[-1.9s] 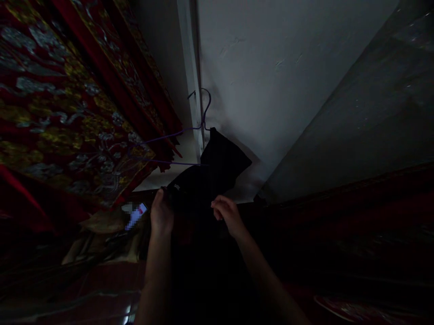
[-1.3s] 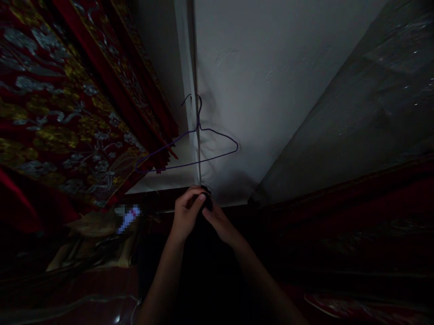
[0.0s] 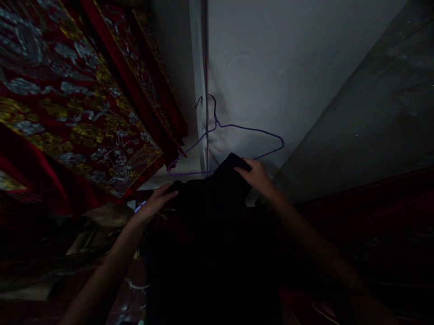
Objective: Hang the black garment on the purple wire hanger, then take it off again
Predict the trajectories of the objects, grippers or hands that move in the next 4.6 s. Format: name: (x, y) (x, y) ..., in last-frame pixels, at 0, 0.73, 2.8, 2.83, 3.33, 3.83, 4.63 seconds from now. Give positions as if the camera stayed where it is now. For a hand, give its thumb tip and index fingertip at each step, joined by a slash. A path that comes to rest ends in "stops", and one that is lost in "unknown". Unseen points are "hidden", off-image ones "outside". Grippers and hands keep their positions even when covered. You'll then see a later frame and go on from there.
black garment: (210, 235) (213, 235) (213, 211) (213, 211) (216, 211) (235, 220) (199, 243)
purple wire hanger: (218, 144) (221, 145) (209, 135) (209, 135) (208, 136) (207, 141) (159, 211)
left hand: (179, 191)/(179, 189) (165, 173)/(166, 171) (155, 162)/(154, 161) (155, 162)/(154, 162) (171, 182)/(172, 182) (172, 166)/(180, 160) (156, 204)/(161, 211)
right hand: (235, 168)/(235, 169) (236, 173)/(242, 175) (278, 151)/(253, 155) (278, 151)/(253, 155) (273, 151)/(262, 157) (298, 198)/(277, 194) (210, 193)/(214, 197)

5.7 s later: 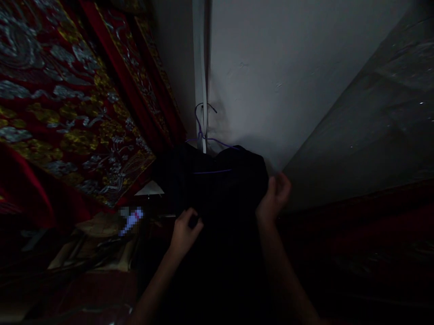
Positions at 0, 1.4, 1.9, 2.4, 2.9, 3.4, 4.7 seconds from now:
black garment: (214, 221) (206, 219) (206, 225) (199, 221) (203, 227) (211, 256) (206, 240)
left hand: (199, 218)/(198, 219) (208, 223)/(209, 218) (199, 177)/(199, 163) (154, 155)/(153, 154) (173, 200)/(170, 201) (209, 201)/(211, 198) (171, 167)/(170, 161)
right hand: (272, 178)/(276, 174) (210, 178)/(212, 183) (205, 164)/(208, 172) (203, 188)/(206, 193) (211, 214)/(214, 219) (210, 212)/(207, 206) (230, 173)/(227, 175)

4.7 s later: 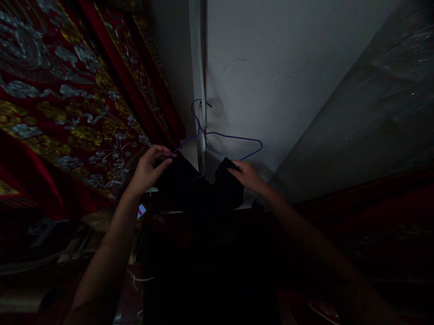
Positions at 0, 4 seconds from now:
black garment: (207, 230) (211, 213)
left hand: (172, 163)/(171, 157) (169, 150)/(170, 147)

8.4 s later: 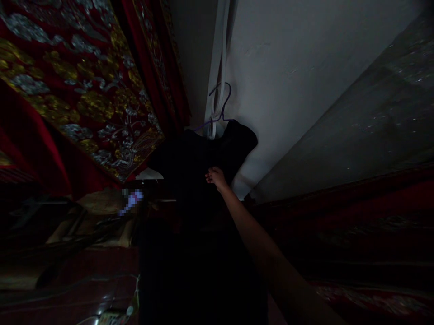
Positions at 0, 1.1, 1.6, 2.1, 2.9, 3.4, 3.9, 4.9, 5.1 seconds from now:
black garment: (202, 203) (203, 205) (207, 208) (209, 210) (212, 207) (219, 201) (205, 197) (222, 233) (213, 225)
right hand: (208, 169)/(209, 171) (205, 185)/(205, 189) (206, 193)/(207, 199) (211, 197)/(209, 202) (227, 142)/(224, 148) (226, 152)/(223, 159) (208, 193)/(208, 198) (228, 185)/(218, 185) (231, 156)/(221, 152)

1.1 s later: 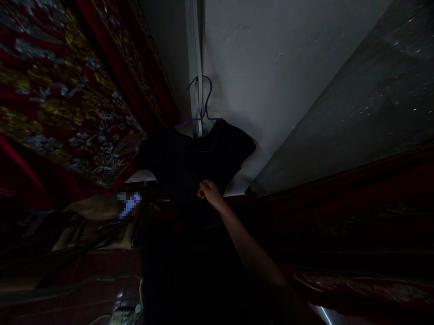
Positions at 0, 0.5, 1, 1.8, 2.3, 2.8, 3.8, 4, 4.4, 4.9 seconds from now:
black garment: (198, 203) (201, 206) (202, 208) (203, 206) (205, 200) (196, 196) (212, 231) (204, 223) (201, 224) (210, 226)
right hand: (198, 183)/(199, 187) (199, 191)/(201, 197) (203, 195)/(202, 200) (211, 138)/(209, 145) (210, 149)/(208, 156) (198, 191)/(199, 196) (216, 183)/(206, 183) (218, 153)/(208, 149) (217, 158)/(217, 163) (235, 161)/(232, 164)

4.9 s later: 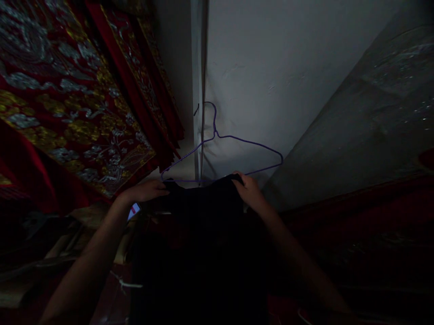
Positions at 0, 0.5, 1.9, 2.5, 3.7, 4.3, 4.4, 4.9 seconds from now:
black garment: (203, 244) (201, 239) (207, 228) (206, 247) (197, 208) (203, 217) (204, 218) (201, 215)
purple wire hanger: (218, 156) (214, 156) (206, 153) (192, 181) (200, 152) stops
left hand: (170, 192)/(162, 198) (175, 160)/(185, 149) (164, 156)/(164, 157) (195, 171)/(201, 170) (183, 190)/(188, 170) (196, 210)/(193, 212) (196, 210)/(195, 211) (204, 214)/(207, 211)
right hand: (232, 178)/(229, 181) (229, 179)/(222, 175) (260, 162)/(248, 171) (231, 226)/(233, 229) (251, 136)/(246, 144) (260, 169)/(263, 168) (251, 187)/(252, 187) (206, 217)/(207, 218)

